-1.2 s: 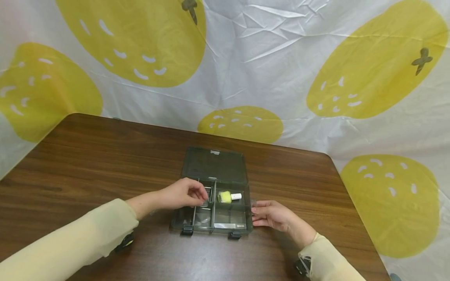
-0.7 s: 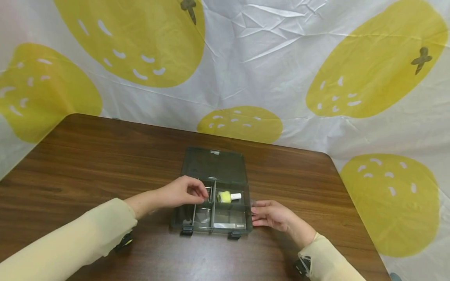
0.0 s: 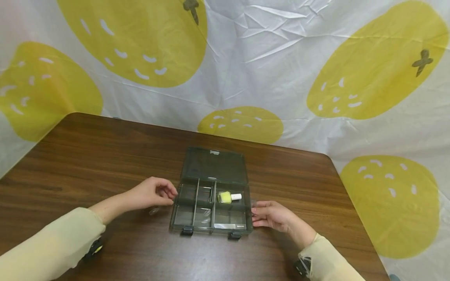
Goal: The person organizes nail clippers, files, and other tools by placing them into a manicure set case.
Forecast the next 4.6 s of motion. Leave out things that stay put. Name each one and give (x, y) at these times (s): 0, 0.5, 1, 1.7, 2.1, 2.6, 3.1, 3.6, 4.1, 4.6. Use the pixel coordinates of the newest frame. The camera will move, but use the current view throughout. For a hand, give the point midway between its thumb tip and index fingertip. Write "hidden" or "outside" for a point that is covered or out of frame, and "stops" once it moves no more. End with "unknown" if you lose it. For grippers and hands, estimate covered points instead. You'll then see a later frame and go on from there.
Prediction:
small clear plastic nail piece: (154, 211) (154, 211) (157, 209) (156, 205) (159, 202) (170, 194) (182, 193) (196, 197) (203, 205) (206, 207)
left hand: (180, 196) (163, 205) (164, 206) (163, 200) (166, 197) (175, 192) (188, 190) (201, 194) (206, 200) (210, 201)

